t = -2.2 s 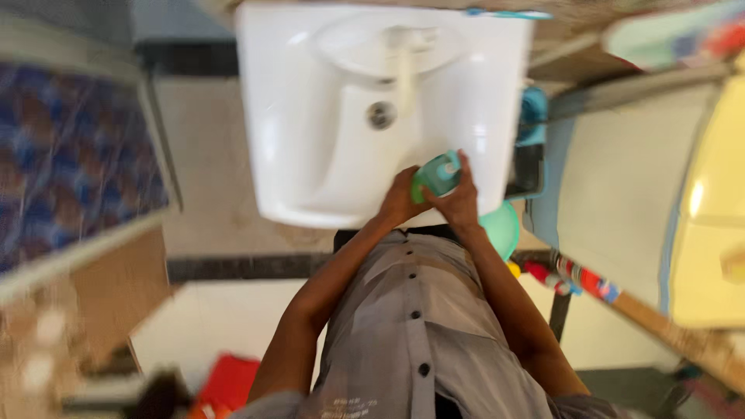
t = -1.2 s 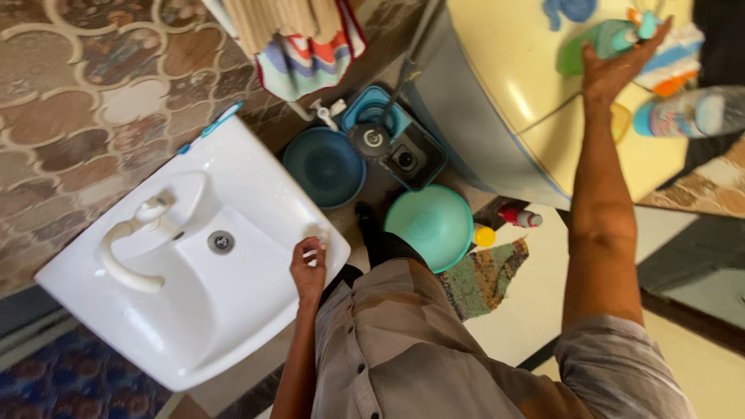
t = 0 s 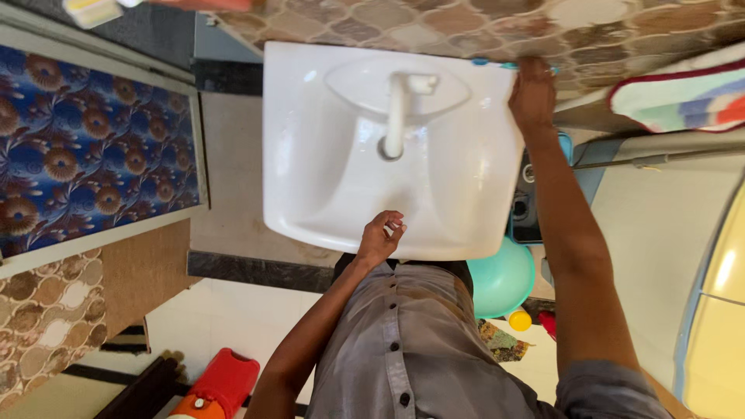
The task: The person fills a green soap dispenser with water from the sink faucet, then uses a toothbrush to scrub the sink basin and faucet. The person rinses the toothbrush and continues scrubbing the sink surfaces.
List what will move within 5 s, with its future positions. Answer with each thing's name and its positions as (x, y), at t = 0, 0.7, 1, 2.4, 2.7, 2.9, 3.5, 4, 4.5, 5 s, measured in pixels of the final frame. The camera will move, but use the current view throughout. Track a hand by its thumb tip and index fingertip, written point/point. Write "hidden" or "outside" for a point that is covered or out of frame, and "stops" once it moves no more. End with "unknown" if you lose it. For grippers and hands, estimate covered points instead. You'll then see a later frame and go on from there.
teal and white toothbrush: (510, 66) (504, 72) (444, 128) (429, 132) (445, 136) (410, 141) (411, 138) (424, 131) (365, 124) (369, 114)
left hand: (403, 226)/(401, 216) (365, 208)/(363, 198) (373, 191)/(374, 184) (385, 144)/(387, 121) (384, 144)/(385, 120) (386, 143)/(386, 117) (384, 143)/(382, 113) (369, 141)/(363, 108) (325, 134)/(326, 101) (289, 125)/(287, 88)
right hand: (517, 78)/(522, 62) (509, 77)/(513, 70) (444, 136)/(443, 131) (431, 136)/(432, 140) (439, 144)/(440, 148) (422, 145)/(424, 149) (413, 152)/(421, 151) (423, 143)/(427, 142) (352, 139)/(360, 135) (342, 127)/(347, 131)

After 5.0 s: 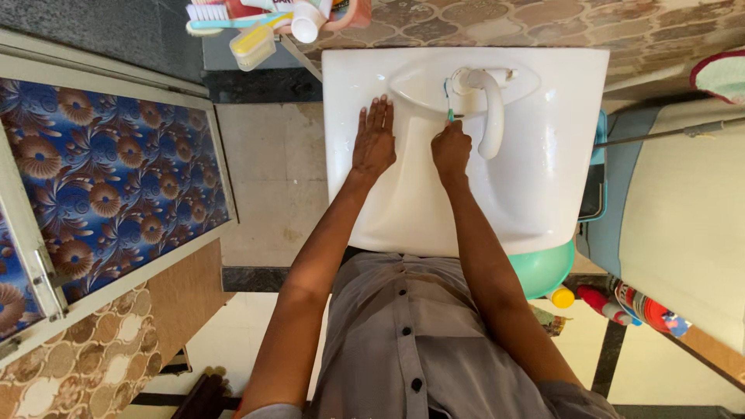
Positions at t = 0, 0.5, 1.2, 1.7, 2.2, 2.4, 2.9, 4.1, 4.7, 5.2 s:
teal and white toothbrush: (451, 112) (412, 124) (409, 124) (443, 108) (415, 104) (443, 105) (412, 126) hidden hidden (493, 143)
left hand: (389, 139)/(387, 103) (390, 135)/(389, 97) (387, 129)/(392, 91) stops
right hand: (435, 132)/(439, 135) (413, 141)/(419, 139) (413, 139)/(418, 139) (431, 128)/(435, 130) (416, 124)/(420, 124) (438, 126)/(441, 118) (414, 144)/(414, 143) (467, 159)/(466, 154) (472, 162)/(471, 160) (489, 157)/(492, 150)

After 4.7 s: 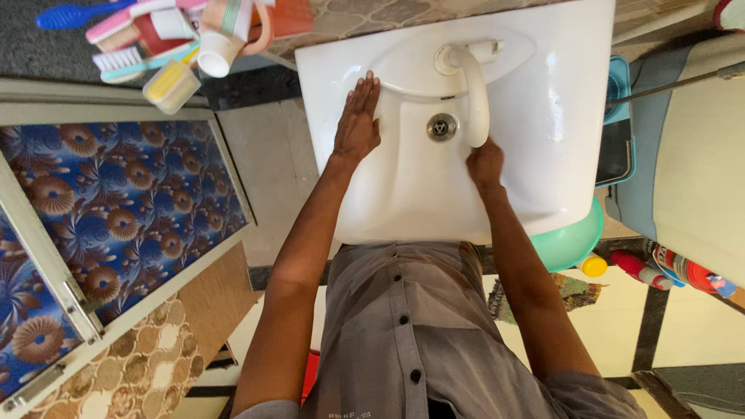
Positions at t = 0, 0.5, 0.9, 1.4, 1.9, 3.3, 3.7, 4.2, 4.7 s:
teal and white toothbrush: hidden (494, 119) (434, 103) (439, 75) (410, 78) (424, 67) (432, 71) (421, 75) (457, 93)
right hand: (474, 142)/(472, 139) (491, 135)/(494, 127) (447, 130)/(450, 118) (429, 116)/(435, 101) (415, 97)/(418, 105) (420, 109)/(422, 69) (427, 113)/(429, 72) (421, 119)/(419, 79) (460, 130)/(462, 122)

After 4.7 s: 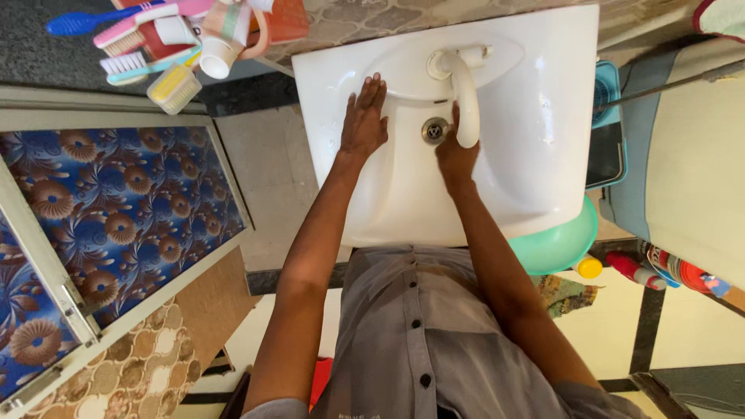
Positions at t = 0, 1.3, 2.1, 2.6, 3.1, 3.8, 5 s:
teal and white toothbrush: (453, 99) (482, 89) (485, 49) (461, 80) (461, 72) (450, 74) (513, 61)
left hand: (382, 119)/(379, 80) (433, 129)/(431, 90) (442, 129)/(434, 91) (441, 125)/(435, 92) (434, 120)/(435, 83) (423, 117)/(429, 79) (431, 117)/(430, 77)
right hand: (456, 135)/(458, 127) (486, 109)/(487, 77) (496, 81)/(490, 55) (473, 105)/(470, 79) (466, 108)/(465, 79) (462, 117)/(455, 86) (517, 98)/(518, 57)

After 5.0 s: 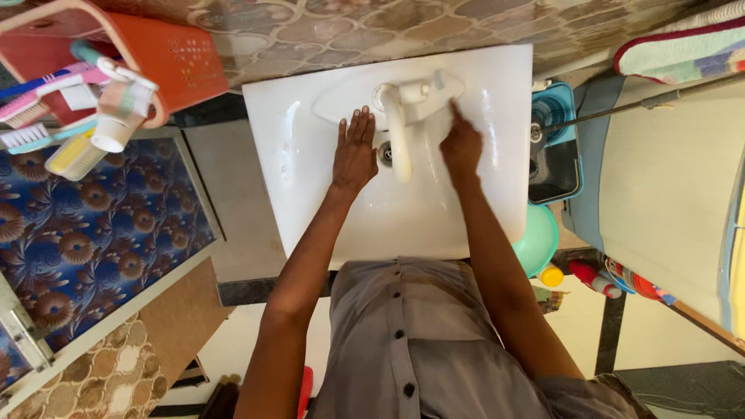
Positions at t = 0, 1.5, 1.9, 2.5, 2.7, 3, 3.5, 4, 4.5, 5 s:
teal and white toothbrush: (448, 98) (508, 107) (488, 91) (558, 74) (511, 108) (500, 116) (483, 105) (474, 114) (455, 126) (457, 119)
left hand: (373, 149)/(369, 112) (453, 139)/(459, 100) (455, 139)/(460, 98) (456, 141)/(460, 100) (455, 139)/(460, 99) (456, 139)/(462, 96) (455, 143)/(461, 104) unknown
right hand: (454, 132)/(451, 95) (519, 138)/(527, 105) (505, 121)/(508, 91) (545, 106)/(555, 79) (523, 134)/(527, 108) (510, 141)/(512, 114) (493, 135)/(489, 110) (472, 142)/(471, 126) (452, 140)/(452, 149) (457, 133)/(456, 141)

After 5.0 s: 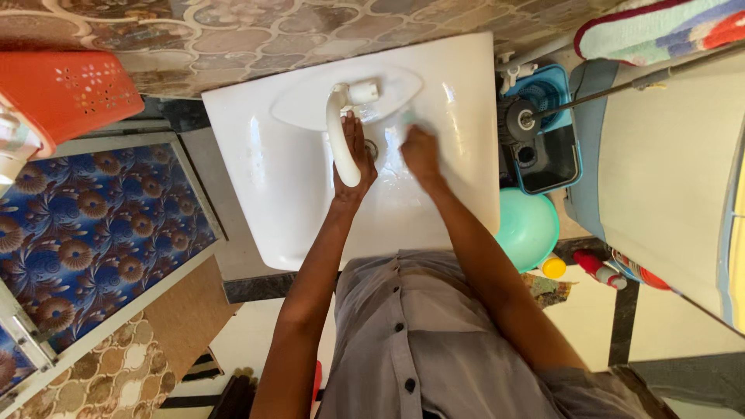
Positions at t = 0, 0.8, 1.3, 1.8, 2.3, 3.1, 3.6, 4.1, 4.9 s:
teal and white toothbrush: (407, 116) (394, 113) (433, 100) (435, 109) (462, 70) (461, 64) (498, 60) (445, 82) hidden
right hand: (408, 131)/(410, 139) (407, 127)/(407, 132) (427, 121)/(424, 132) (429, 118)/(424, 135) (460, 94)/(463, 88) (459, 101)/(462, 69) (489, 92)/(496, 58) (448, 113)/(449, 82) (350, 164)/(342, 138)

